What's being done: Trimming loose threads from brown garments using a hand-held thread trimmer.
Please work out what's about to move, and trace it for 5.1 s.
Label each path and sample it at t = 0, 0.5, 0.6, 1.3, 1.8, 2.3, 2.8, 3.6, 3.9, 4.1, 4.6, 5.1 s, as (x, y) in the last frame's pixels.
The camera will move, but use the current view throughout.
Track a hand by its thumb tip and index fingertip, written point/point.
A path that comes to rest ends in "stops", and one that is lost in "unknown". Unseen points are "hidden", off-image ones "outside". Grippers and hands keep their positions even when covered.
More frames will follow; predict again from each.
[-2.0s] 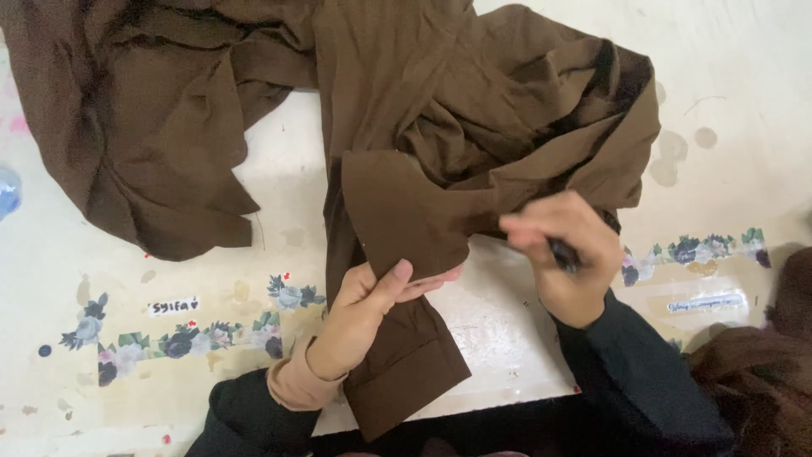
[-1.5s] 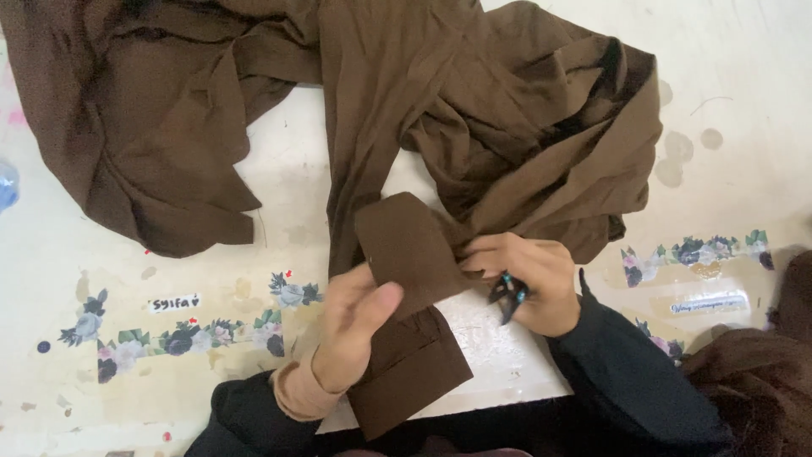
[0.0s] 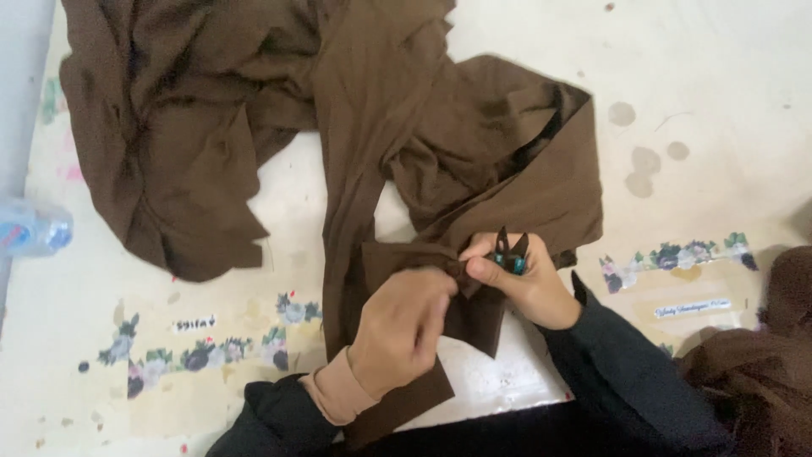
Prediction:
black and teal thread trimmer: (509, 256) (565, 243) (560, 236) (539, 225) (566, 175) (487, 242) (536, 225) (580, 227) (543, 266) (542, 225) (470, 294) (480, 259)
brown long-sleeved garment: (438, 171) (470, 147) (457, 153) (418, 164) (411, 167) (406, 159) (417, 161) (420, 168) (417, 166) (417, 167) (402, 166) (408, 167)
left hand: (434, 308)/(448, 288) (499, 268)/(489, 275) (487, 258)/(484, 264) (447, 289)/(427, 287) (426, 276)/(455, 238) (423, 273)/(438, 197) (426, 276)/(323, 135) (426, 235)/(442, 221) (445, 244)/(427, 240) (447, 249)/(427, 251) (338, 193)/(323, 148) (355, 178)/(400, 168)
right hand: (469, 263)/(463, 266) (515, 249)/(507, 255) (507, 243)/(499, 250) (465, 256)/(472, 284) (536, 188)/(499, 188) (460, 254)/(441, 232) (470, 234)/(452, 226) (509, 227)/(482, 165) (454, 248)/(456, 219) (500, 202)/(471, 230) (419, 289)/(425, 257) (456, 242)/(435, 257)

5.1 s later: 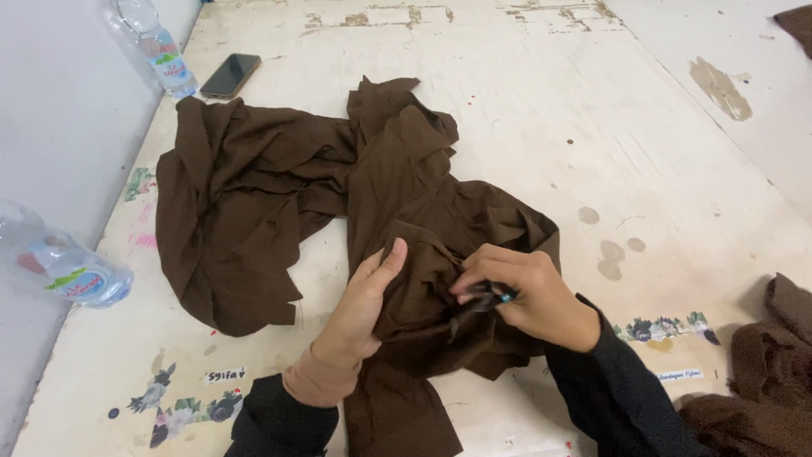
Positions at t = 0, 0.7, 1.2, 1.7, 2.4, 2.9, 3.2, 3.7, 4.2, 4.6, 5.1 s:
black and teal thread trimmer: (488, 296) (515, 286) (518, 287) (478, 293) (487, 297) (502, 291) (559, 271) (578, 223) (602, 181) (637, 186) (595, 176)
brown long-sleeved garment: (438, 235) (431, 229) (437, 226) (437, 225) (437, 226) (437, 227) (436, 225) (445, 237) (446, 240) (443, 230) (439, 218)
left hand: (401, 241)/(428, 238) (451, 299)/(448, 283) (439, 297)/(440, 288) (442, 307)/(442, 294) (441, 308)/(444, 294) (437, 301)/(441, 292) (432, 287)/(429, 285) (438, 291)/(415, 288) (410, 247)/(399, 213) (430, 227)/(417, 178) (402, 201)/(429, 207)
right hand: (471, 285)/(458, 293) (470, 279)/(462, 281) (496, 296)/(492, 266) (476, 295)/(475, 284) (472, 302)/(472, 280) (485, 292)/(484, 275) (516, 297)/(522, 237) (534, 231)/(530, 241) (570, 192)/(554, 184) (577, 191)/(571, 173) (578, 150)/(554, 171)

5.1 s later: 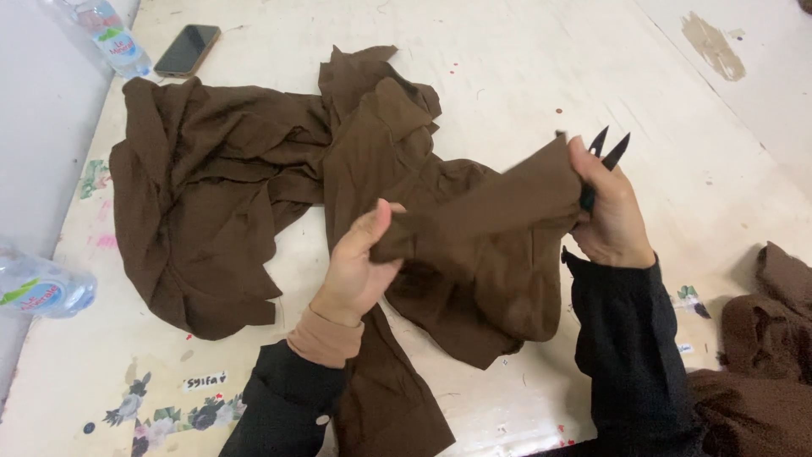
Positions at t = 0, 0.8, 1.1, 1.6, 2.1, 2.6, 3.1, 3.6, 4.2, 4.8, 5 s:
black and teal thread trimmer: (600, 165) (543, 235) (701, 222) (508, 274) (547, 245) (543, 193) (557, 208) (539, 227) (569, 279) (436, 296) (516, 231)
brown long-sleeved garment: (425, 218) (422, 226) (429, 223) (434, 216) (422, 208) (426, 217) (426, 214) (430, 215) (432, 221) (423, 222) (436, 196)
left hand: (383, 202)/(413, 207) (416, 240)/(428, 242) (404, 230)/(410, 220) (428, 243)/(433, 228) (412, 222)/(424, 223) (394, 249)/(396, 242) (398, 221)/(391, 244) (387, 229)/(397, 258) (402, 236)/(433, 266) (519, 419)/(465, 410) (401, 328)/(396, 286)
right hand: (581, 136)/(553, 160) (478, 236)/(481, 219) (689, 201)/(656, 229) (467, 247)/(473, 237) (502, 236)/(494, 284) (501, 169)/(492, 148) (506, 205)/(496, 204) (504, 221)/(494, 216) (498, 253)/(498, 227) (462, 296)/(421, 260) (525, 244)/(515, 219)

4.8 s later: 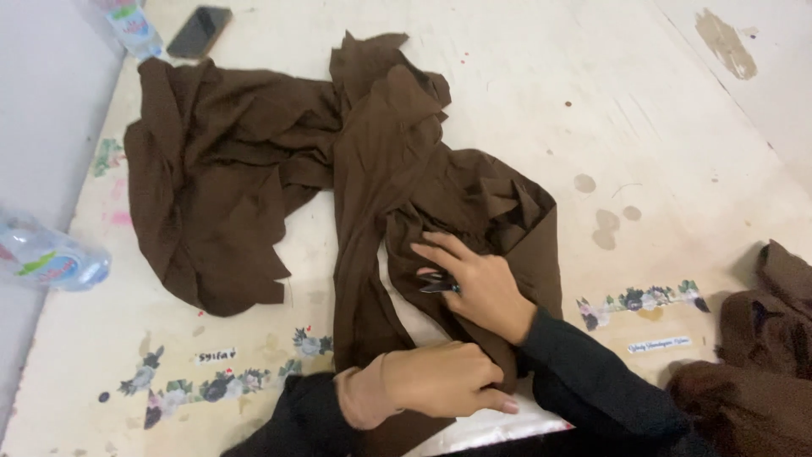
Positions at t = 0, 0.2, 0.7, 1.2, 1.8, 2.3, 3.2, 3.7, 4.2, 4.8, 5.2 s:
black and teal thread trimmer: (439, 282) (519, 223) (588, 214) (574, 232) (493, 234) (557, 197) (489, 256) (482, 257) (479, 278) (485, 281) (470, 303)
brown long-sleeved garment: (429, 209) (442, 185) (466, 182) (484, 219) (514, 200) (596, 188) (588, 182) (556, 178) (522, 181) (498, 182) (503, 182)
brown long-sleeved garment: (216, 174) (216, 174) (216, 174) (216, 174) (216, 174) (183, 160) (239, 210) stops
left hand: (514, 401)/(463, 391) (403, 312)/(399, 271) (389, 364)/(385, 306) outside (398, 267)/(398, 258) (264, 155)/(227, 158) (402, 256)/(406, 229) (438, 314)/(415, 283) (398, 310)/(402, 296) (399, 314)/(403, 307) (418, 318)/(421, 311)
right hand: (463, 283)/(425, 247) (527, 236)/(519, 212) (583, 206)/(583, 205) (556, 214)/(552, 203) (503, 251)/(490, 220) (556, 207)/(566, 184) (479, 251)/(472, 236) (456, 256)/(454, 229) (446, 280)/(455, 287) (452, 282)/(446, 273) (433, 309)/(428, 301)

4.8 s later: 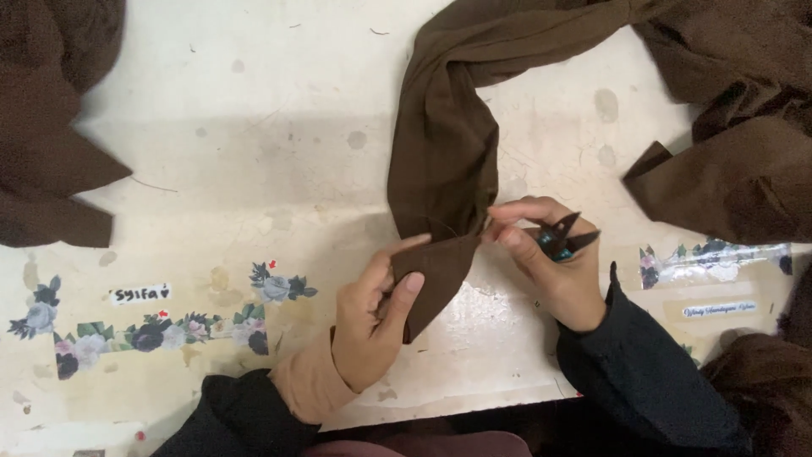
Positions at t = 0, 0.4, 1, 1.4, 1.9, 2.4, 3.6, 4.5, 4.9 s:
black and teal thread trimmer: (560, 240) (532, 277) (535, 258) (490, 278) (521, 286) (606, 244) (531, 280) (531, 287) (515, 300)
brown long-sleeved garment: (641, 57) (658, 61) (668, 52) (663, 51) (673, 52) (696, 64) (668, 87) (653, 88) (651, 86)
left hand: (414, 278)/(418, 259) (447, 294)/(449, 277) (444, 295)/(440, 283) (445, 296)/(440, 286) (459, 305)/(459, 295) (477, 329)/(477, 296) (436, 289)/(424, 270) (448, 306)/(455, 285) (456, 306)/(453, 303)
right hand: (503, 235)/(492, 214) (468, 276)/(463, 264) (517, 284)/(508, 233) (479, 287)/(485, 258) (469, 311)/(477, 262) (566, 213)/(565, 225) (493, 286)/(487, 255) (499, 287)/(497, 291) (470, 279)/(473, 276)

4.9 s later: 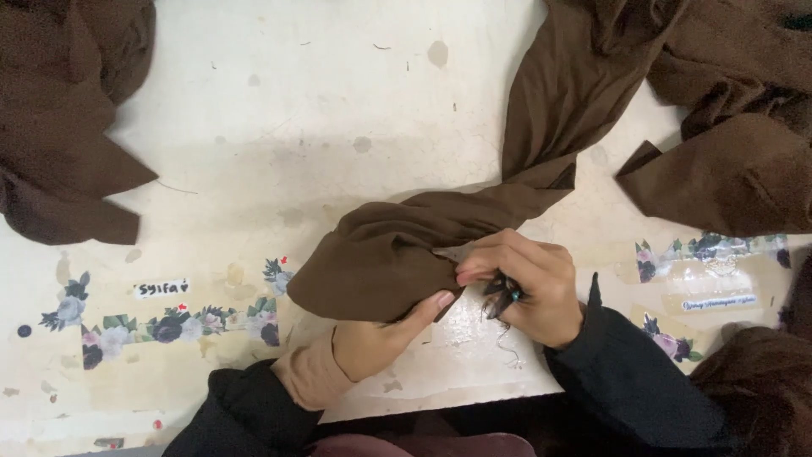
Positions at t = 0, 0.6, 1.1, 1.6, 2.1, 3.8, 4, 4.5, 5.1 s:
black and teal thread trimmer: (502, 292) (497, 299) (465, 219) (518, 210) (517, 234) (577, 235) (570, 239) (566, 234) (515, 222)
brown long-sleeved garment: (615, 91) (616, 95) (630, 76) (609, 75) (621, 71) (652, 70) (663, 65) (663, 74) (632, 60)
left hand: (448, 299)/(445, 297) (443, 295)/(445, 291) (435, 217)/(415, 191) (446, 240)/(421, 208) (451, 269)/(453, 247) (465, 274)/(463, 246) (474, 272)/(475, 264) (458, 231)/(458, 255) (357, 184)/(380, 173)
right hand: (460, 273)/(463, 271) (459, 267)/(464, 273) (457, 206)/(446, 205) (493, 231)/(498, 174) (489, 244)/(492, 215) (522, 232)/(529, 209) (528, 228)/(513, 235) (526, 223)/(514, 240) (479, 231)/(501, 215)

